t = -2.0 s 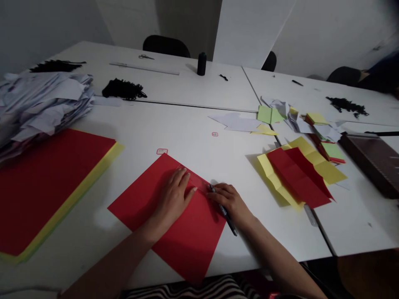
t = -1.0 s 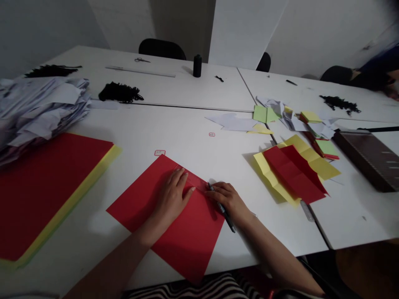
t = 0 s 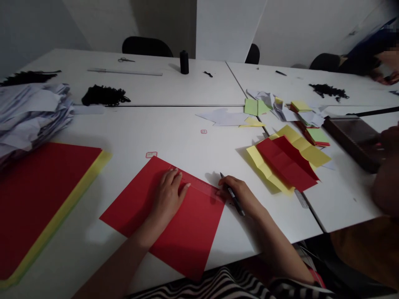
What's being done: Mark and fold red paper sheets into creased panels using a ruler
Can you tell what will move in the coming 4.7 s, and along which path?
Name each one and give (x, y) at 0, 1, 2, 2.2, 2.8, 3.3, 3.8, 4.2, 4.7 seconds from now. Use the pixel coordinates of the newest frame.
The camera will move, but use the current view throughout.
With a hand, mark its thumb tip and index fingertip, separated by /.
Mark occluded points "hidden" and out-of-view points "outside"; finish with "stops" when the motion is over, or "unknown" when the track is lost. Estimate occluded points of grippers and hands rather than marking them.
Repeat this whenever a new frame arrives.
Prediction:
clear plastic ruler: (210, 192) (211, 192) (208, 191) (208, 191) (208, 191) (209, 193) (227, 200) stops
black pen: (233, 195) (233, 193) (209, 164) (209, 164) (213, 157) (211, 202) (235, 219) stops
left hand: (188, 183)/(185, 175) (188, 183)/(185, 175) (188, 184)/(185, 176) (188, 184)/(185, 175) (188, 184)/(185, 176) (187, 184)/(184, 175) (190, 187)/(189, 177) (198, 195)/(200, 184) (198, 195)/(201, 183)
right hand: (222, 189)/(220, 187) (223, 187)/(219, 185) (194, 171)/(201, 172) (193, 171)/(201, 172) (199, 160)/(204, 164) (203, 196)/(193, 193) (226, 211)/(215, 205) (227, 211)/(216, 204) (227, 209)/(218, 202)

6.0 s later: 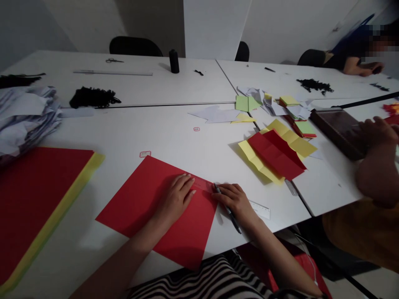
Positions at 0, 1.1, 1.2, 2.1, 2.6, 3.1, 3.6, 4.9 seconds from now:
red paper sheet: (161, 210) (161, 210) (161, 210) (161, 210) (161, 210) (161, 210) (161, 210) (141, 238)
clear plastic ruler: (222, 193) (222, 192) (222, 192) (222, 192) (222, 192) (222, 192) (225, 193) (194, 198)
black pen: (227, 208) (240, 188) (236, 177) (227, 172) (227, 172) (251, 173) (242, 209) (195, 216)
left hand: (193, 190)/(197, 180) (194, 190)/(199, 182) (194, 190)/(199, 183) (194, 190)/(199, 183) (195, 190)/(199, 183) (196, 189)/(200, 182) (196, 189)/(200, 180) (167, 180)/(171, 177)
right hand: (221, 200)/(211, 195) (222, 187)/(216, 184) (219, 180)/(216, 180) (212, 178)/(214, 179) (212, 177)/(214, 178) (233, 168)/(228, 166) (235, 200)/(226, 194) (205, 207)/(197, 203)

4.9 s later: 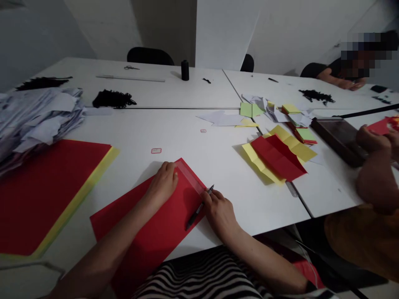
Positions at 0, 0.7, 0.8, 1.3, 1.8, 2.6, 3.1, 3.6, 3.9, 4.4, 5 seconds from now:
red paper sheet: (152, 223) (153, 214) stops
clear plastic ruler: (200, 190) (207, 199) stops
black pen: (199, 208) (209, 177) (207, 179) (208, 185) (206, 186) (224, 168) (224, 169) (214, 160) (208, 161) stops
left hand: (176, 173)/(179, 171) (190, 179)/(189, 170) (190, 179)/(189, 169) stops
right hand: (209, 201)/(201, 196) (205, 173)/(201, 170) (204, 174)/(200, 171) (197, 185)/(198, 179) (197, 186)/(196, 180) (212, 161)/(212, 164) (212, 162)/(212, 164) (200, 159)/(199, 162) (193, 162)/(198, 165) (196, 163)/(204, 168) (197, 164)/(205, 168)

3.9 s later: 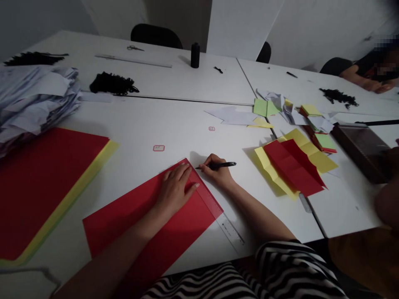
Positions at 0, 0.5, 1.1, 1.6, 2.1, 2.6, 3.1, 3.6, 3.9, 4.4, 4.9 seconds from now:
clear plastic ruler: (214, 208) (214, 208) (214, 208) (214, 208) (214, 208) (212, 207) (222, 214) (231, 222) stops
black pen: (216, 165) (218, 166) (218, 166) (218, 166) (225, 160) (222, 215) (248, 253) (248, 253) (248, 250) (252, 254) (252, 253)
left hand: (196, 183)/(194, 169) (196, 182)/(193, 168) (195, 182)/(194, 168) (195, 182)/(193, 168) (195, 182)/(193, 168) (196, 182)/(193, 168) (196, 180)/(192, 164) (215, 204)/(216, 193) (217, 207)/(217, 194) (218, 211)/(219, 196) (217, 210)/(220, 198)
right hand: (200, 165)/(205, 168) (204, 167)/(212, 172) (204, 168)/(212, 172) (204, 168)/(213, 172) (211, 157)/(216, 164) (212, 208)/(204, 203) (237, 245)/(225, 235) (237, 245)/(226, 234) (237, 241)/(226, 230) (239, 243)/(230, 235) (239, 243)/(230, 234)

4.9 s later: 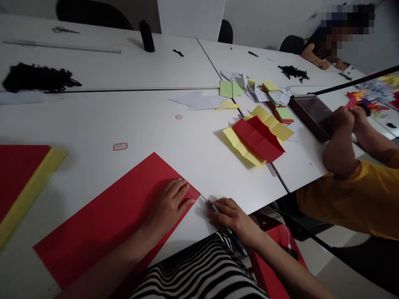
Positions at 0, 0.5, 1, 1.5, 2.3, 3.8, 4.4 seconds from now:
black pen: (226, 227) (227, 227) (226, 227) (227, 227) (227, 227) (202, 167) (201, 169)
right hand: (215, 222)/(206, 216) (216, 222)/(207, 217) (216, 222)/(206, 216) (216, 222)/(207, 216) (216, 222)/(207, 216) (185, 173)/(194, 175) (184, 173)/(194, 176)

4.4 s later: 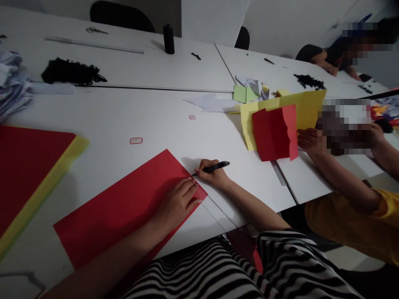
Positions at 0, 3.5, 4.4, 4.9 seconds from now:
red paper sheet: (132, 218) (132, 218) (132, 218) (139, 205)
clear plastic ruler: (211, 207) (210, 191) (172, 204) (176, 193)
black pen: (211, 169) (226, 221) (166, 217) (229, 162)
left hand: (201, 199)/(202, 185) outside/(122, 281) (159, 184)/(161, 175) (168, 181)/(167, 166)
right hand: (195, 171)/(203, 175) (223, 208)/(219, 207) (174, 199)/(167, 195) (233, 156)/(222, 150)

